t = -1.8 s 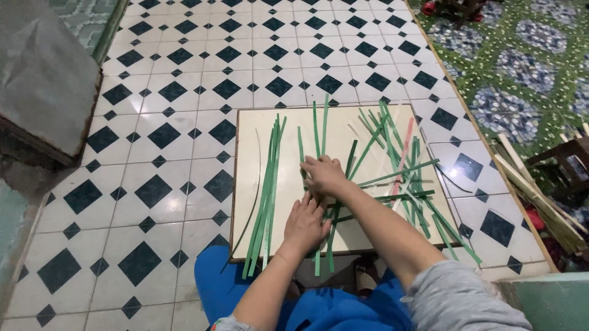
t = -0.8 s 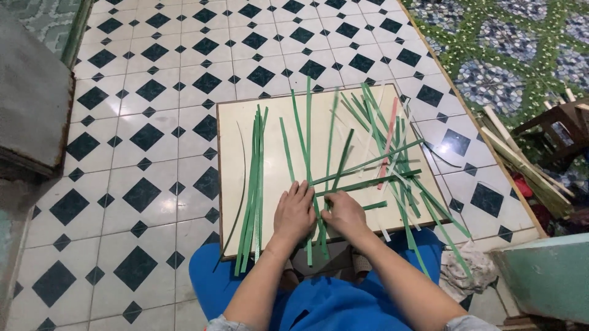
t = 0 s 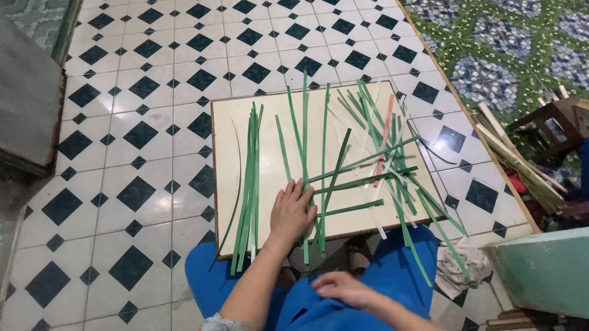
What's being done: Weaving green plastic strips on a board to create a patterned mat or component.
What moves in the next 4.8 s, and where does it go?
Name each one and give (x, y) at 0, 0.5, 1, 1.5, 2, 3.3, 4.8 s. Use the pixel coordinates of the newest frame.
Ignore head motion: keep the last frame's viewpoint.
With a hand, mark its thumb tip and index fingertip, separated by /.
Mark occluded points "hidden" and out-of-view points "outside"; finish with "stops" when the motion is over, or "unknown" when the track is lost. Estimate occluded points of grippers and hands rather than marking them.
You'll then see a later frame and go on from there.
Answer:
dark green plastic strip: (331, 187) (329, 195) (324, 186) (324, 186) (322, 182) (318, 174) (318, 183)
green plastic strip: (324, 167) (324, 167) (324, 167) (321, 166) (305, 170) stops
green plastic strip: (364, 162) (364, 162) (364, 162) (364, 162) (364, 162) (364, 162) (365, 180)
short green plastic strip: (342, 210) (342, 210) (342, 210) (342, 210) (342, 210) (342, 210) (328, 217)
left hand: (314, 206)/(313, 188) (315, 205)/(311, 187) (325, 213)/(310, 186) stops
right hand: (316, 288)/(310, 287) (350, 256)/(340, 266) (345, 246)/(345, 252) (324, 248)/(332, 248) (337, 235)/(347, 227) (319, 192)/(325, 198) (334, 212)/(328, 186)

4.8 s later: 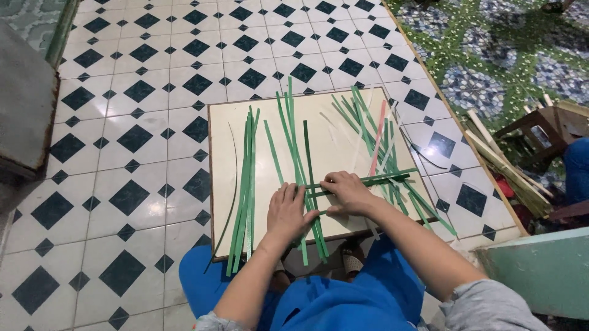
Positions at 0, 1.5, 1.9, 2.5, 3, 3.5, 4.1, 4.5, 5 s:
light green plastic strip: (283, 186) (283, 192) (282, 189) (281, 186) (281, 188) (285, 190) (291, 182) (294, 186) (297, 183)
left hand: (321, 210)/(303, 188) (283, 234)/(281, 187) (278, 229)/(282, 191) (280, 221)/(289, 183) (276, 193)/(278, 175) (279, 190)/(283, 186) (285, 217)/(293, 192) (300, 212)/(298, 189) (302, 210)/(302, 187)

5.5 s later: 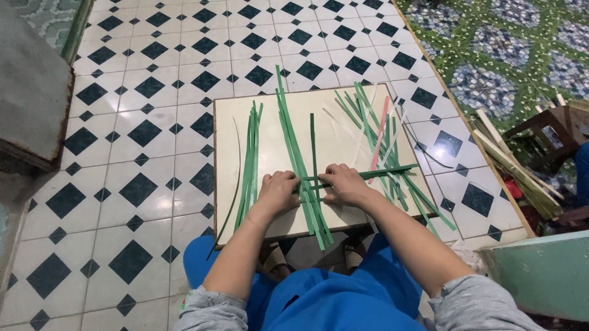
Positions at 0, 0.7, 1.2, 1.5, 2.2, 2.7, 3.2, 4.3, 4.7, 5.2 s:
green plastic strip: (352, 175) (351, 174) (353, 168) (351, 168) (351, 168) (351, 179) (352, 181) (354, 198) stops
short green plastic strip: (320, 200) (320, 195) (322, 194) (321, 194) hidden hidden hidden (335, 195) stops
left hand: (296, 203)/(300, 182) (300, 199)/(303, 182) (301, 202)/(304, 184) (299, 202)/(296, 194) (301, 199)/(295, 201) (300, 202)/(298, 201) (310, 202)/(313, 193) (315, 214)/(317, 193) (316, 213)/(321, 196) (325, 217)/(321, 198)
right hand: (326, 198)/(319, 178) (323, 194)/(319, 177) (325, 194)/(320, 174) (325, 195)/(319, 176) (327, 205)/(323, 184) (328, 197)/(327, 187) (327, 195)/(324, 184) (320, 248)/(318, 254) (328, 239)/(325, 259) (321, 243)/(327, 249)

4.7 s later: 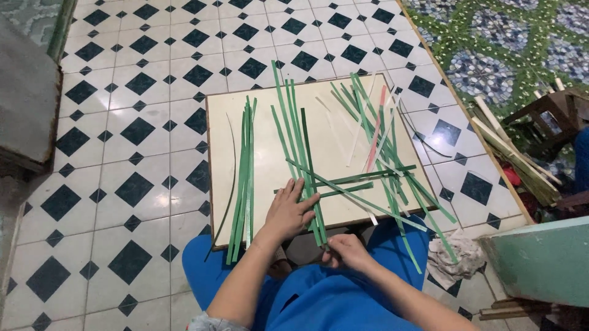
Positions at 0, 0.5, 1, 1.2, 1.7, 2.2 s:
green plastic strip: (354, 198) (354, 198) (349, 199) (349, 194) (343, 158) (328, 170)
left hand: (314, 212)/(319, 194) (323, 216)/(319, 196) (324, 221)/(318, 196) stops
right hand: (327, 238)/(325, 258) (321, 241)/(326, 248) (344, 205)/(346, 193) (347, 198)/(344, 189) (341, 160)/(332, 157) (324, 176)/(320, 174)

